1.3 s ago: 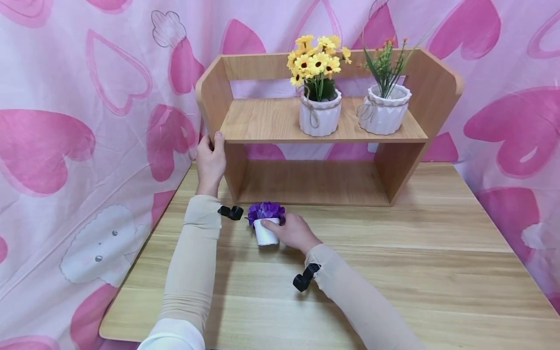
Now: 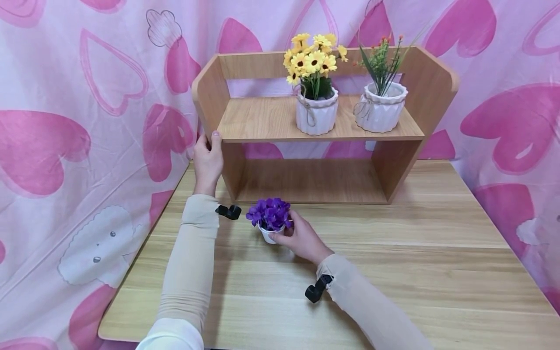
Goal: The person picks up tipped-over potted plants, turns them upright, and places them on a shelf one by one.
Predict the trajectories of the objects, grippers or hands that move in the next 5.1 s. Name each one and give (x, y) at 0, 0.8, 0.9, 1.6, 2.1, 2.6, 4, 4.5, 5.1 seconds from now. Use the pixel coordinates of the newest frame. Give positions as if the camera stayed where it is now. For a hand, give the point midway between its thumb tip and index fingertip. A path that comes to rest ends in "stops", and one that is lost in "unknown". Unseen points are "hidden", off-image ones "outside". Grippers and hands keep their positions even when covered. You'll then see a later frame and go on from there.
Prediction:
purple flowers in white pot: (270, 221) (271, 226) (271, 227) (271, 229) (272, 225) (276, 206) (260, 130) (259, 115) (259, 108)
right hand: (274, 224) (275, 232) (275, 234) (275, 234) (274, 230) (279, 209) (262, 129) (260, 116) (262, 109)

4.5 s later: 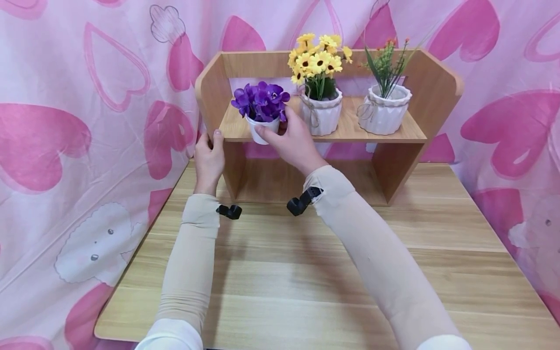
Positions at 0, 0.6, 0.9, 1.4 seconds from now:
right hand: (264, 115) (265, 108) (267, 104) (267, 101)

